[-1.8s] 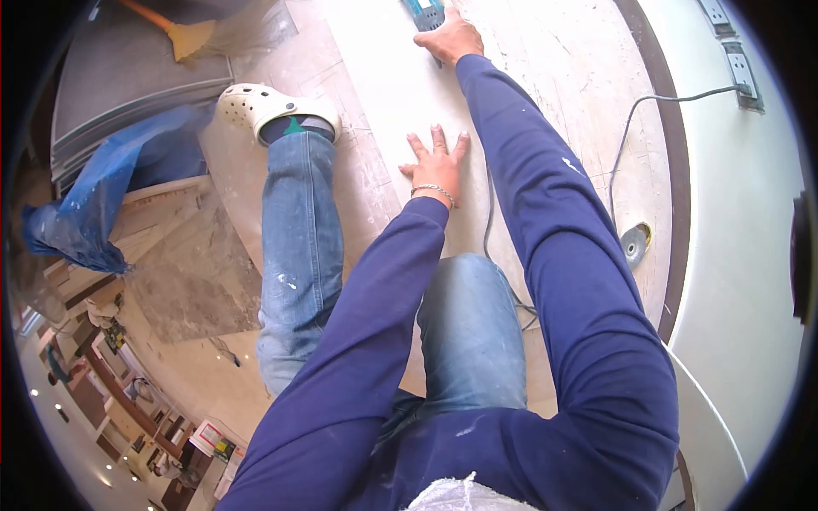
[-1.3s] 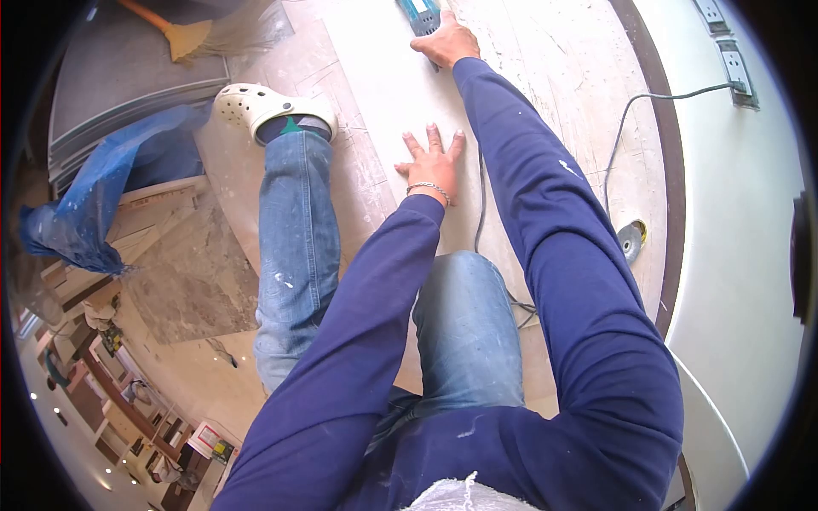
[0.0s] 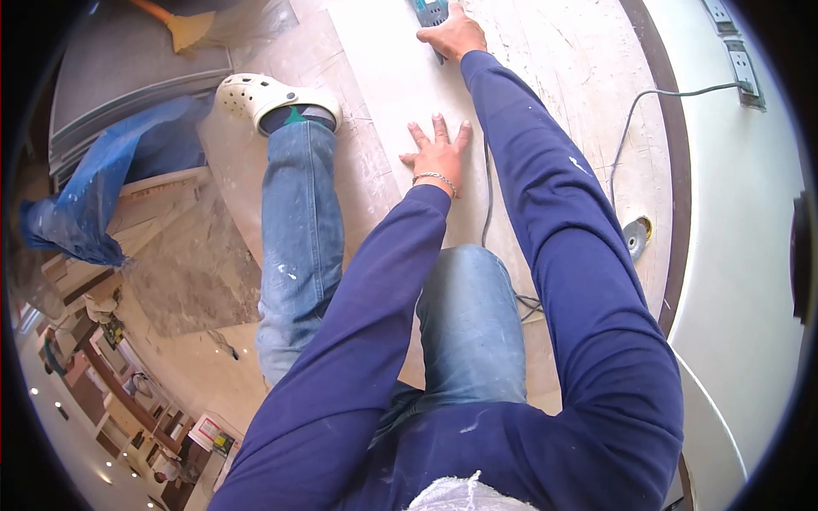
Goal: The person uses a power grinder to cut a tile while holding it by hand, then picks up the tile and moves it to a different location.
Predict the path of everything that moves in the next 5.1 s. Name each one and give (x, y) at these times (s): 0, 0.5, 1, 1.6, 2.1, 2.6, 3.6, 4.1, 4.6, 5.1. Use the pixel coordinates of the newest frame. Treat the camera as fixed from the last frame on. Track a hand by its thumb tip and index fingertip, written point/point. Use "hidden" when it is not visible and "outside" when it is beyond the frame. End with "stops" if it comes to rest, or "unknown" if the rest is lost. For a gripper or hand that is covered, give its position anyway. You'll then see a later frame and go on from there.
teal angle grinder: (429, 8) (431, 10) (434, 13) (434, 13) (434, 15) (437, 19) (440, 25) stops
right hand: (426, 32)/(451, 8) (428, 39)/(458, 10) (431, 44)/(461, 15) (431, 45)/(462, 15) (433, 51)/(464, 19) (437, 56)/(467, 24) (439, 66)/(471, 35) (440, 68)/(472, 38) (441, 70)/(472, 39) (435, 60)/(466, 30)

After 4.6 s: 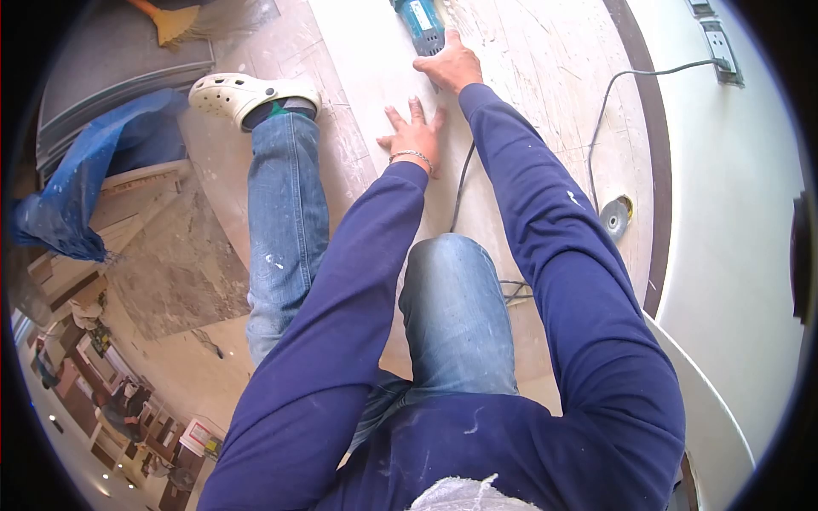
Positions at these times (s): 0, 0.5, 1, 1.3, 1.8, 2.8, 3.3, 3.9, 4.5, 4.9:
teal angle grinder: (421, 20) (419, 16) (420, 23) (421, 23) (423, 27) (425, 30) (427, 32) (430, 35) stops
right hand: (421, 59)/(452, 30) (415, 50)/(445, 20) (419, 62)/(451, 30) (419, 63)/(452, 31) (422, 68)/(452, 36) (427, 73)/(455, 38) (426, 74)/(456, 39) (430, 79)/(460, 42) stops

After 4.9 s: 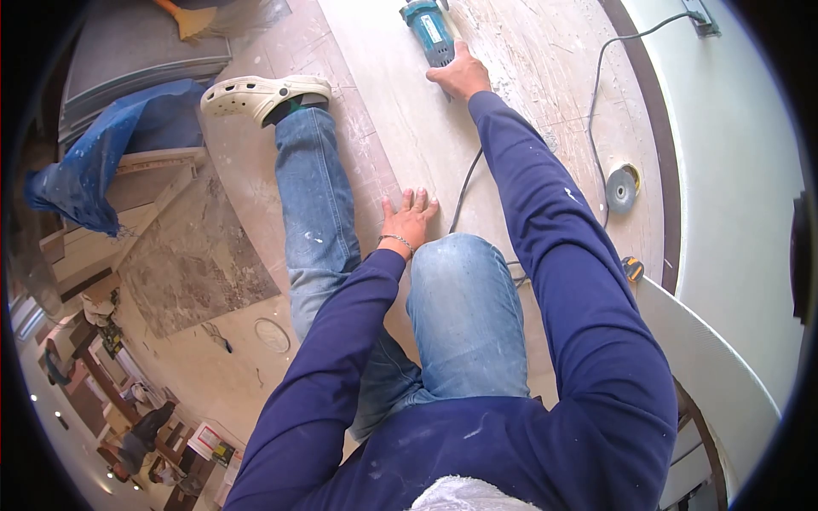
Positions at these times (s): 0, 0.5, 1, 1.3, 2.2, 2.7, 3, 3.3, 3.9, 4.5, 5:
teal angle grinder: (429, 29) (431, 33) (433, 37) (434, 39) (437, 46) (439, 51) (440, 53) (442, 56) (444, 62) stops
right hand: (434, 69)/(460, 36) (435, 73)/(461, 40) (437, 78)/(464, 45) (438, 79)/(466, 46) (442, 89)/(469, 55) (444, 94)/(470, 60) unknown

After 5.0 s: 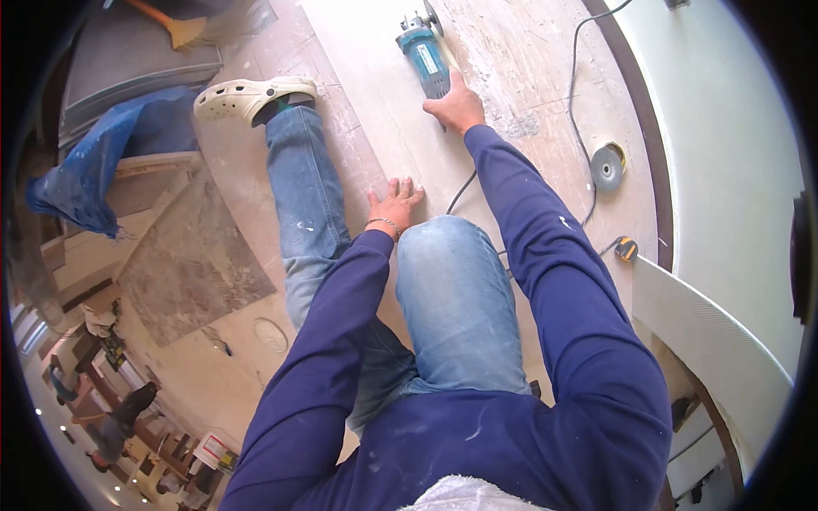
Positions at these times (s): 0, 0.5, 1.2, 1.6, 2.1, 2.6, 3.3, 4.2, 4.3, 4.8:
teal angle grinder: (424, 57) (427, 63) (427, 63) (429, 66) (434, 72) (437, 77) (440, 84) (445, 93) (445, 93) (450, 104)
right hand: (430, 99)/(455, 65) (432, 106)/(459, 72) (433, 106)/(459, 72) (436, 110)/(461, 75) (440, 115)/(465, 80) (443, 121)/(467, 86) (447, 129)/(471, 93) (450, 138)/(474, 102) (451, 139)/(475, 103) (456, 153)/(480, 116)

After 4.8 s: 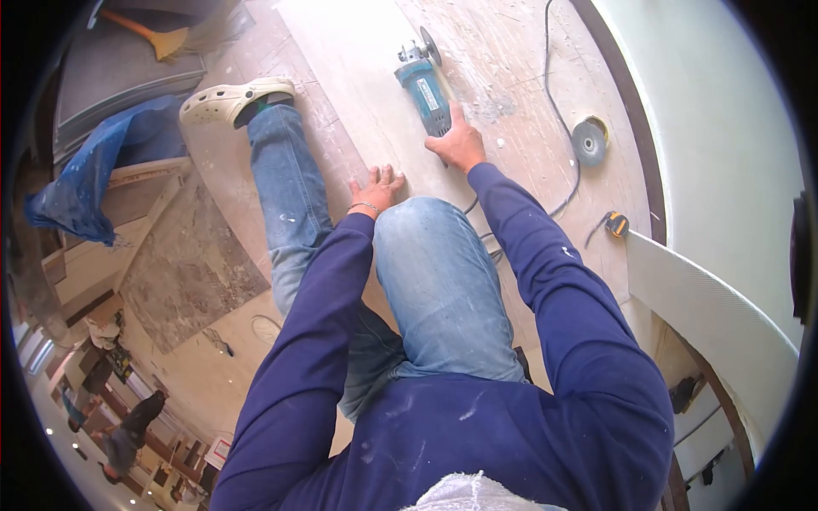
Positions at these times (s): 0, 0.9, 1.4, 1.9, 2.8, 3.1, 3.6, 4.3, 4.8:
teal angle grinder: (423, 89) (424, 91) (419, 84) (423, 90) (428, 100) (429, 101) (433, 108) (437, 115) (442, 123)
right hand: (431, 136)/(454, 99) (432, 136)/(455, 98) (427, 128)/(450, 90) (432, 135)/(454, 97) (437, 145)/(460, 107) (439, 148)/(461, 109) (441, 152)/(464, 114) (446, 162)/(468, 123) (448, 168)/(471, 130)

